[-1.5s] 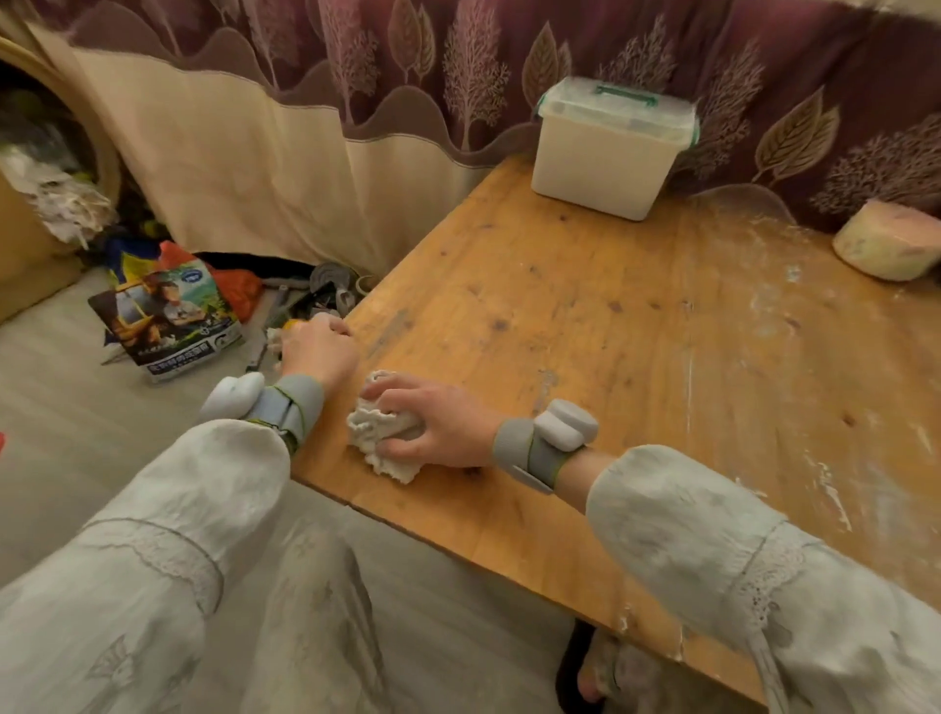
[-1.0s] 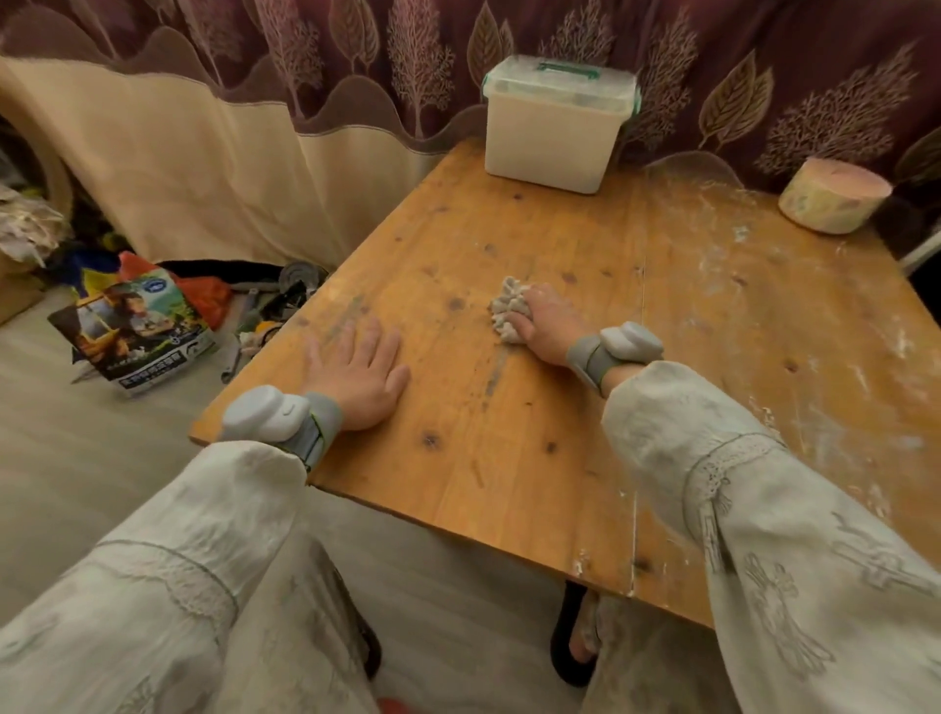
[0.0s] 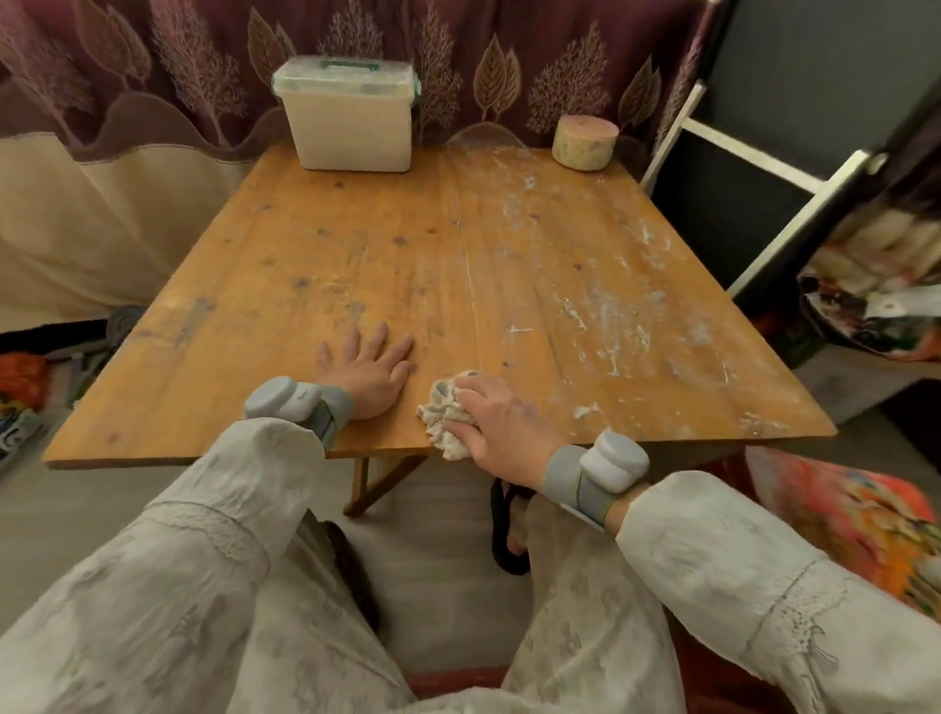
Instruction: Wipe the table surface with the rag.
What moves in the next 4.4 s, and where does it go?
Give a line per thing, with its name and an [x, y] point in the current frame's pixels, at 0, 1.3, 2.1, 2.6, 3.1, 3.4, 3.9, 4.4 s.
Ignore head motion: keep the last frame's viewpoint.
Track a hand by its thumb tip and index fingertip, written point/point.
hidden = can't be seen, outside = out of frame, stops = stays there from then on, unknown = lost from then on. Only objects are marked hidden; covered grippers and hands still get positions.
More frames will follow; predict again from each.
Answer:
crumpled white rag: [445, 415] [441, 356] [455, 408] [566, 395] [532, 408] [681, 391] [702, 393] [738, 368]
left hand: [409, 357]/[407, 333] [388, 358]/[409, 331] [401, 358]/[408, 334] [471, 360]/[468, 337] [474, 358]/[472, 339] [515, 361]/[509, 337] [599, 373]/[588, 373] [593, 380]/[589, 376]
right hand: [447, 419]/[452, 398] [442, 345]/[454, 325] [468, 399]/[462, 377] [576, 388]/[592, 377] [543, 411]/[545, 397] [698, 382]/[697, 368] [716, 384]/[707, 370] [769, 361]/[762, 350]

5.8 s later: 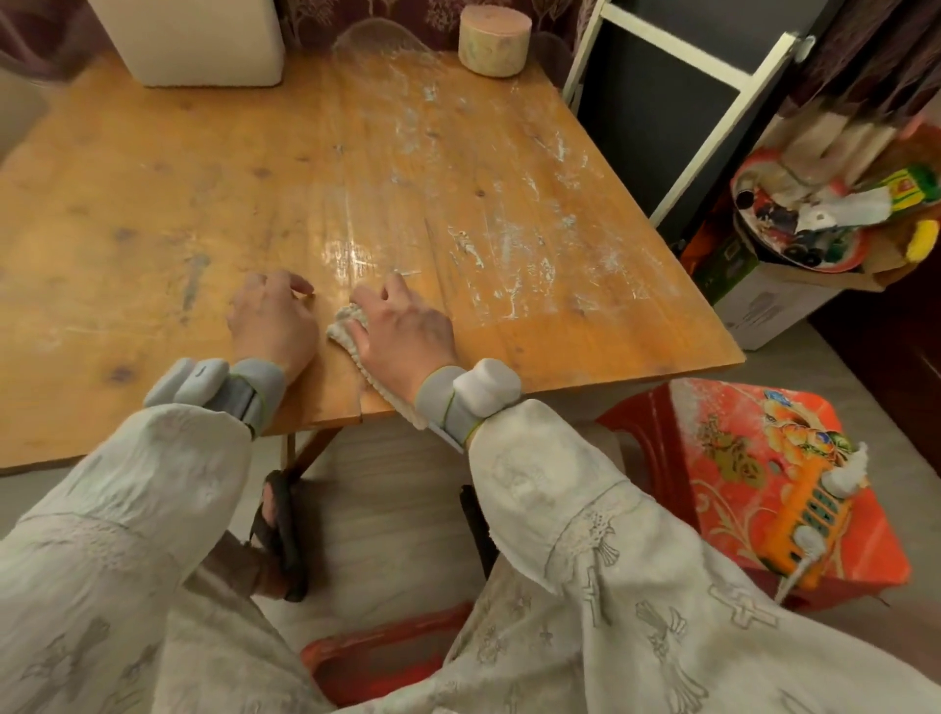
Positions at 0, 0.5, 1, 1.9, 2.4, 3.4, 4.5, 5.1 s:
crumpled white rag: [350, 327] [542, 272] [491, 293] [582, 274] [648, 233] [520, 279] [575, 253] [662, 244]
left hand: [286, 297]/[303, 288] [306, 298]/[317, 281] [420, 295]/[422, 284] [505, 293]/[510, 292] [507, 292]/[511, 289] [433, 262]/[451, 268] [374, 258]/[374, 238] [410, 276]/[413, 258]
right hand: [347, 309]/[356, 292] [555, 261]/[557, 236] [503, 279]/[512, 264] [590, 275]/[584, 246] [663, 234]/[660, 210] [512, 277]/[531, 269] [578, 240]/[587, 234] [666, 242]/[670, 241]

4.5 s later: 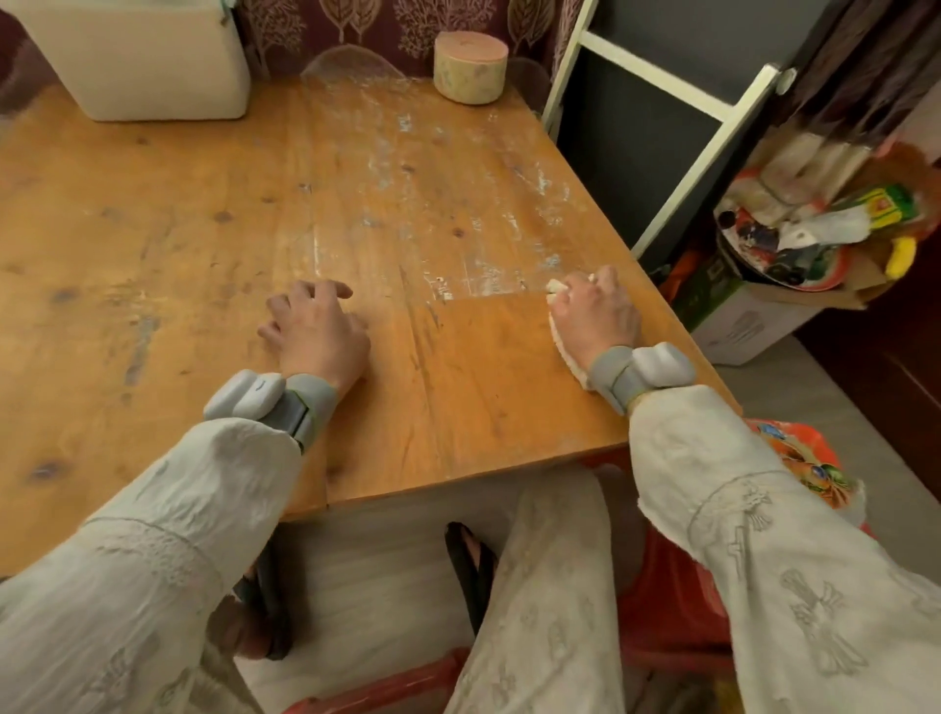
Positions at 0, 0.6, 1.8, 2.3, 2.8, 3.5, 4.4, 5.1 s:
crumpled white rag: [559, 297] [650, 286] [651, 306] [564, 293] [340, 326] [484, 256] [566, 271] [635, 249]
left hand: [343, 313]/[343, 289] [383, 330]/[387, 308] [423, 328]/[440, 311] [419, 319]/[433, 308] [290, 299]/[307, 272] [375, 293]/[312, 286] [488, 288]/[512, 279] [470, 298]/[493, 295]
right hand: [562, 285]/[571, 277] [653, 286]/[657, 283] [660, 299]/[657, 292] [556, 297]/[562, 283] [334, 334]/[330, 310] [477, 262]/[479, 247] [560, 276]/[557, 256] [638, 246]/[646, 243]

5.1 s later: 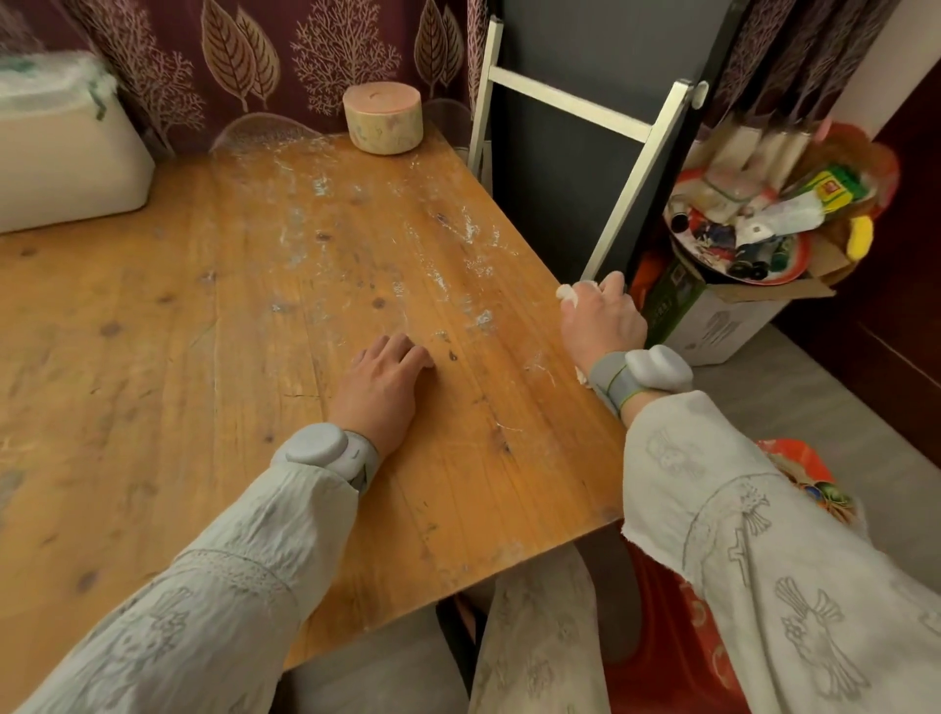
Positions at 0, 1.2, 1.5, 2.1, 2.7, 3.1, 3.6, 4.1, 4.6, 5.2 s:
crumpled white rag: [569, 294] [227, 374] [413, 321] [418, 347] [472, 324] [568, 269] [298, 414] [257, 335] [363, 320] [462, 259]
left hand: [394, 379]/[419, 371] [165, 412]/[174, 377] [237, 387]/[229, 370] [358, 382]/[376, 355] [432, 356]/[436, 332] [424, 345]/[431, 330] [252, 372]/[256, 340] [212, 340]/[200, 304] [310, 334]/[325, 300] [372, 321]/[380, 310]
right hand: [570, 293]/[580, 285] [219, 381]/[234, 366] [403, 326]/[397, 313] [418, 352]/[421, 337] [473, 325]/[474, 306] [576, 275]/[582, 262] [295, 424]/[302, 397] [249, 342]/[254, 329] [362, 323]/[363, 305] [459, 259]/[458, 245]

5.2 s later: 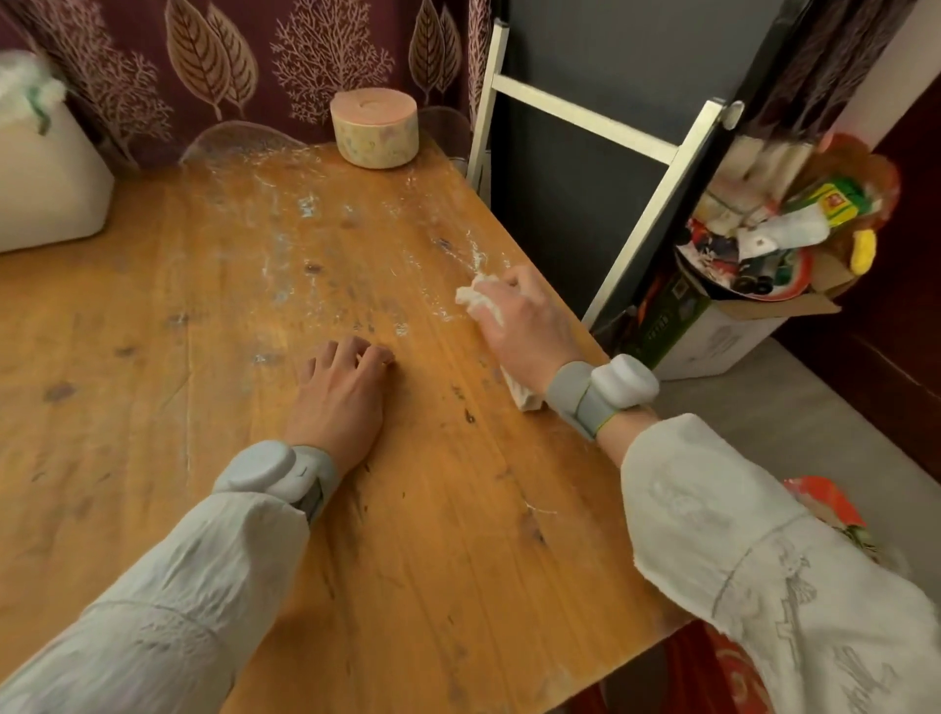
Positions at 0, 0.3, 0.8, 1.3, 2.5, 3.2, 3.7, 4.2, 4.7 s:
crumpled white rag: [476, 299] [544, 285] [447, 360] [193, 426] [517, 262] [546, 249] [297, 367] [182, 309] [417, 247]
left hand: [373, 372]/[382, 357] [367, 375]/[379, 361] [330, 379]/[337, 357] [125, 434]/[131, 382] [322, 339]/[319, 322] [323, 325]/[323, 316] [235, 365]/[251, 342] [151, 356]/[158, 320] [203, 331]/[210, 313]
right hand: [474, 301]/[471, 281] [541, 282]/[539, 274] [445, 354]/[448, 329] [191, 437]/[191, 408] [521, 258]/[524, 249] [553, 251]/[559, 246] [297, 385]/[301, 370] [180, 314]/[189, 305] [414, 249]/[418, 235]

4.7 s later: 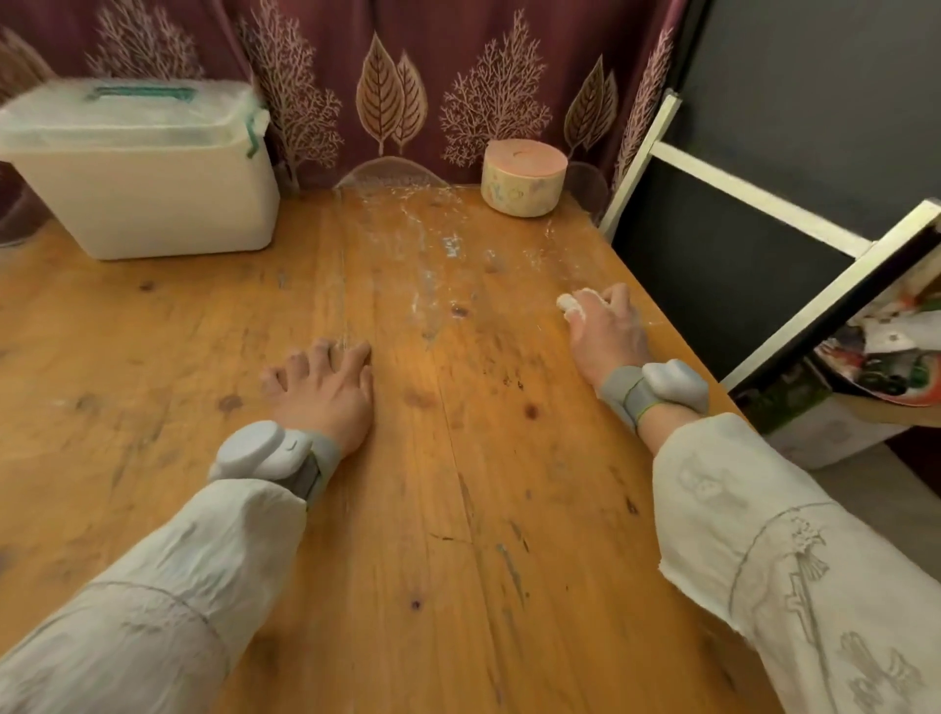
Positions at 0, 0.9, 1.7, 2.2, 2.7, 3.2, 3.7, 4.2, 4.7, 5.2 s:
crumpled white rag: [572, 305] [647, 290] [566, 380] [351, 331] [466, 294] [556, 289] [690, 283] [581, 366] [418, 409] [367, 294]
left hand: [365, 361]/[367, 341] [533, 368]/[528, 335] [433, 397]/[446, 358] [313, 364]/[316, 336] [373, 335]/[364, 318] [469, 334]/[470, 305] [487, 327]/[485, 300] [489, 395]/[481, 368] [365, 423]/[360, 384] [333, 309]/[325, 284]
right hand: [572, 307]/[573, 293] [655, 288]/[661, 287] [567, 388]/[566, 360] [351, 335]/[357, 321] [467, 294]/[471, 277] [558, 289]/[551, 277] [694, 286]/[703, 278] [580, 357]/[575, 339] [422, 418]/[419, 392] [360, 301]/[361, 288]

